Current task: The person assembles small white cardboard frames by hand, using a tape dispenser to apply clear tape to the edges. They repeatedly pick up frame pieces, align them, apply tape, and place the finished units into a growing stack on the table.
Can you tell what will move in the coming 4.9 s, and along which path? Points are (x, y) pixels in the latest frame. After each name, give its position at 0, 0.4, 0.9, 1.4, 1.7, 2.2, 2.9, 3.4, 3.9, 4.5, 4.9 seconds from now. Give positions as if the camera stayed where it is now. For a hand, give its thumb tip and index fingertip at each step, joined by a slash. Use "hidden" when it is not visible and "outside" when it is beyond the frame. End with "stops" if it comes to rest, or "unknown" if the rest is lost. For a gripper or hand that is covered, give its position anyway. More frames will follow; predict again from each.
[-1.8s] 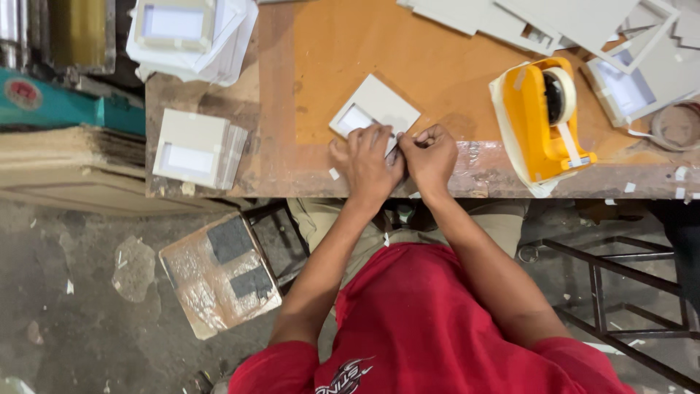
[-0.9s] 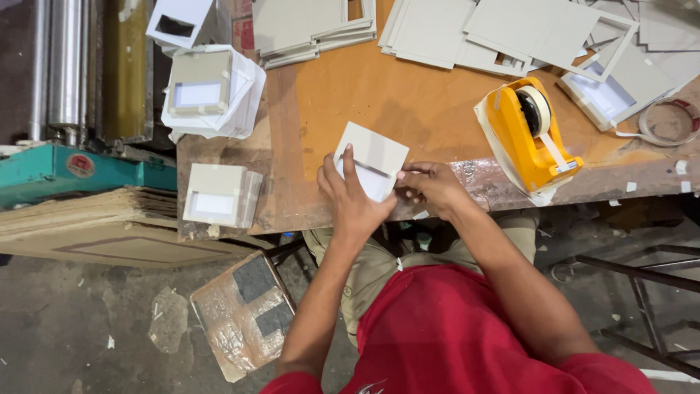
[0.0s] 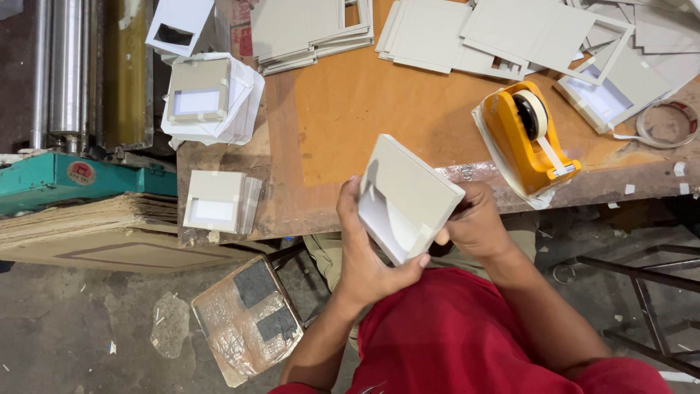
small white cardboard frame box: (407, 199) (403, 191) (415, 203) (405, 171) (382, 178) (378, 172) (378, 173) (376, 169) (379, 167) stops
small piece of tape: hidden hidden hidden hidden hidden (553, 152) (574, 213) (421, 195) (405, 186) (398, 189) (398, 190)
left hand: (425, 255)/(353, 174) (423, 238)/(361, 184) (417, 244)/(410, 226) (393, 200)/(398, 191) (365, 178)/(359, 161) (357, 172)/(347, 159) (362, 176)/(346, 162) (397, 195)/(360, 156) (402, 192)/(361, 163) stops
right hand: (431, 223)/(428, 203) (448, 218)/(455, 175) (452, 209)/(452, 182) (435, 210)/(449, 184) (567, 150)/(577, 148) (560, 158)/(561, 157) (576, 217)/(594, 222) (428, 198)/(437, 195) (407, 187)/(419, 186) (401, 189)/(416, 189) (400, 189)/(417, 189)

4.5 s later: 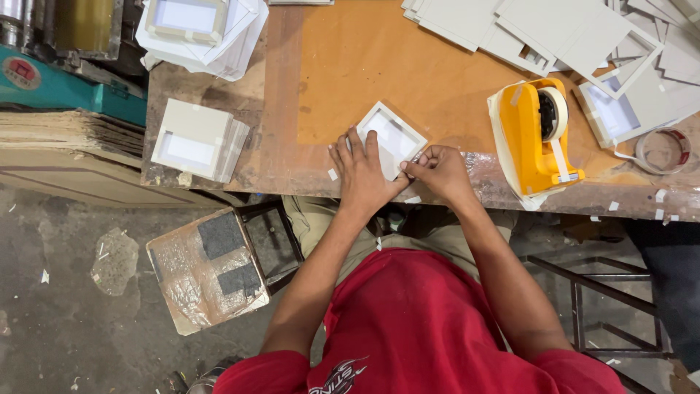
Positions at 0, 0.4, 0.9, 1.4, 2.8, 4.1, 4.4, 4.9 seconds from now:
small white cardboard frame box: (388, 140) (389, 141) (389, 139) (390, 144) (385, 164) (393, 157) stops
small piece of tape: hidden hidden hidden hidden hidden (542, 212) (425, 178) (413, 179)
left hand: (404, 174)/(369, 131) (405, 174)/(369, 131) (401, 178)/(369, 126) (399, 177)/(362, 123) (393, 199)/(360, 167) (396, 204)/(375, 166) (411, 205)/(380, 171) (413, 200)/(390, 162)
right hand: (405, 165)/(421, 169) (403, 166)/(422, 168) (409, 167)/(421, 167) (408, 172)/(408, 166) (550, 159)/(571, 150) (548, 220)/(560, 217) (430, 184)/(443, 185) (413, 177)/(430, 184)

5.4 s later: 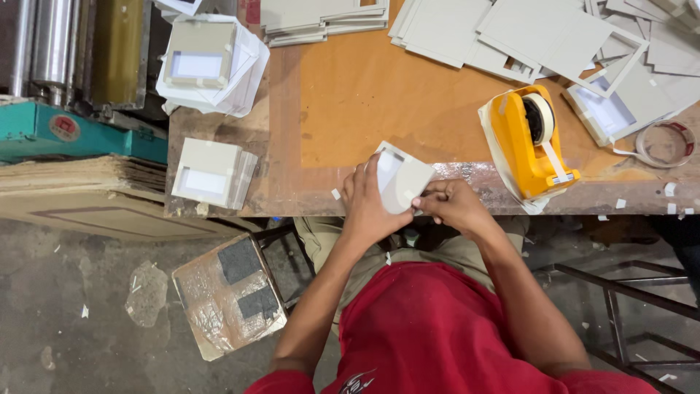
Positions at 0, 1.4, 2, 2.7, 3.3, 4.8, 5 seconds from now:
small white cardboard frame box: (400, 177) (359, 209) (395, 240) (387, 250) (398, 265) (391, 284) (397, 283)
left hand: (409, 210)/(376, 153) (381, 261)/(316, 197) (396, 272)/(397, 257) (375, 249)/(377, 237) (384, 261)/(394, 240) (395, 277)/(395, 257) (394, 273)/(392, 254)
right hand: (415, 203)/(414, 197) (436, 205)/(440, 199) (430, 248)/(444, 214) (422, 233)/(431, 215) (415, 247)/(421, 229) (407, 278)/(405, 261) (423, 277)/(423, 256)

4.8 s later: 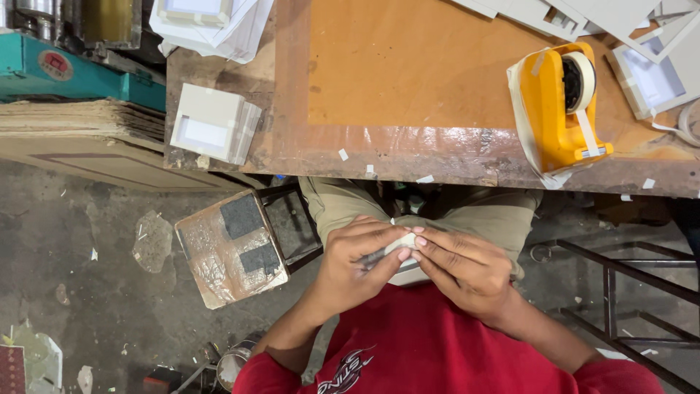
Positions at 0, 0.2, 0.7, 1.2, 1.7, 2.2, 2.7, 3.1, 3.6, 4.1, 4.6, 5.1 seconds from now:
small white cardboard frame box: (401, 257) (407, 256) (408, 246) (410, 242) (417, 237) (405, 263) (405, 267) (409, 272) (422, 278) (437, 281) (444, 282) (219, 137)
small piece of tape: hidden hidden hidden (609, 154) (605, 200) (461, 242) (453, 244) (456, 254) (457, 254) hidden hidden hidden
left hand: (406, 250)/(408, 229) (405, 246)/(405, 225) (391, 229)/(389, 212) (395, 226)/(392, 209) (409, 222)/(409, 204) (440, 240)/(444, 225) (447, 243)/(450, 228) (453, 254)/(450, 246) (445, 260)/(434, 259) (440, 288)/(454, 265) (453, 294)/(457, 269) (167, 143)/(166, 135)
right hand: (418, 251)/(418, 234) (435, 251)/(438, 230) (617, 151)/(620, 145) (615, 161)/(639, 152) (614, 197)/(634, 198) (468, 243)/(485, 224) (458, 246)/(473, 226) (464, 253)/(473, 229) (474, 260)/(477, 236) (467, 273)/(488, 236) (445, 277)/(416, 193) (426, 225)/(434, 203)

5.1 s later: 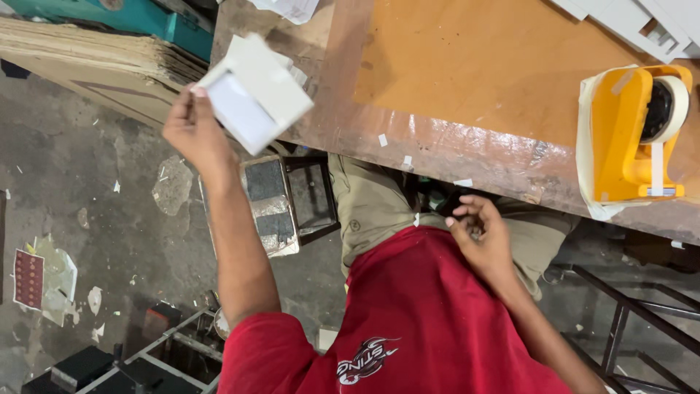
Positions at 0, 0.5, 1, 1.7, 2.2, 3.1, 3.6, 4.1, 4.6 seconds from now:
small white cardboard frame box: (253, 94) (245, 76) (243, 63) stops
stack of flat cardboard blanks with window cutouts: outside outside outside outside outside outside outside outside (392, 42)
left hand: (199, 92)/(200, 83) (202, 91)/(200, 91) (306, 14)/(298, 5) outside outside outside (434, 9)/outside (426, 39)/(429, 37) (306, 113)/(336, 108)
right hand: (450, 221)/(463, 199) (455, 216)/(467, 195) (453, 210)/(463, 191) (472, 213)/(478, 196) (513, 178)/(549, 163) (525, 171)/(542, 160) (523, 177)/(550, 162) (522, 181)/(559, 167) (520, 180)/(563, 164)

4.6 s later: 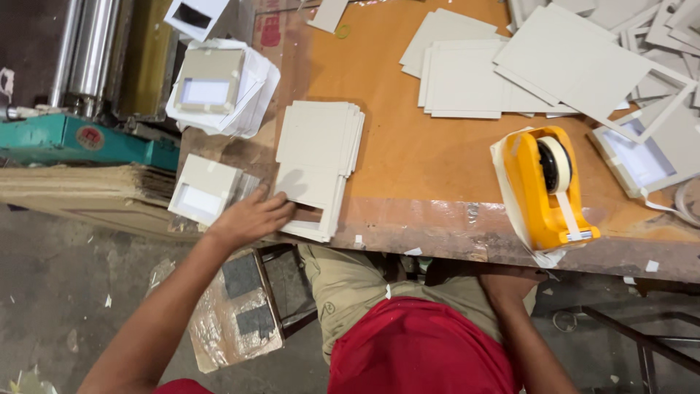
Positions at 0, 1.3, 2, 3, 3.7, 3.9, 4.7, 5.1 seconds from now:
stack of flat cardboard blanks with window cutouts: (316, 164) (302, 162) (334, 189) (355, 175) (357, 178) (355, 182) (338, 192) (305, 145)
left hand: (264, 220)/(292, 211) (274, 203)/(265, 189) (285, 198)/(289, 182) (311, 183)/(301, 174) (294, 172)/(303, 182) (278, 171)/(293, 190) (292, 224)/(298, 229) (282, 188)/(289, 187)
right hand: (478, 249)/(513, 229) (385, 323)/(379, 300) (392, 204)/(385, 173) (400, 186)/(418, 143) (392, 188)/(418, 159) (390, 189)/(414, 163) (383, 162)/(411, 128) (393, 174)/(405, 146)

